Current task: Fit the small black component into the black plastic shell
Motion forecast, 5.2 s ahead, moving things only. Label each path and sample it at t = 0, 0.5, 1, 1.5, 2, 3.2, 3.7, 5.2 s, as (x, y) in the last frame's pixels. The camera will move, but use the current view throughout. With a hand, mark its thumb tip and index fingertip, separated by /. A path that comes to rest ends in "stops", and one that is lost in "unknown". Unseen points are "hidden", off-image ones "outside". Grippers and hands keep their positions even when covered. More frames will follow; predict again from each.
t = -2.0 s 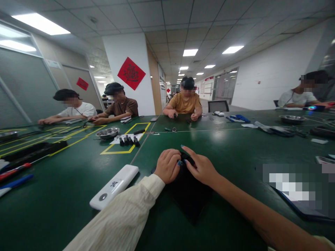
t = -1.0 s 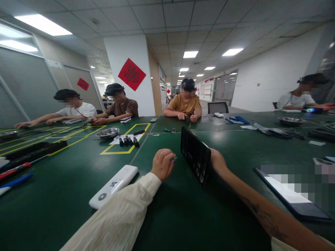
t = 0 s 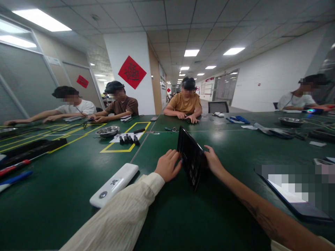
left hand: (181, 161)/(181, 160) (181, 159)/(181, 157) (179, 158)/(179, 157) (180, 159)/(179, 159) (179, 157)/(179, 157) (175, 154)/(177, 158) (179, 158)/(179, 159) (178, 158)/(177, 160)
right hand: (206, 151)/(203, 147) (203, 152)/(199, 148) (203, 153)/(199, 148) (202, 153)/(198, 148) (202, 153)/(198, 148) (202, 152)/(198, 149) (200, 155)/(195, 151) (198, 158)/(193, 156)

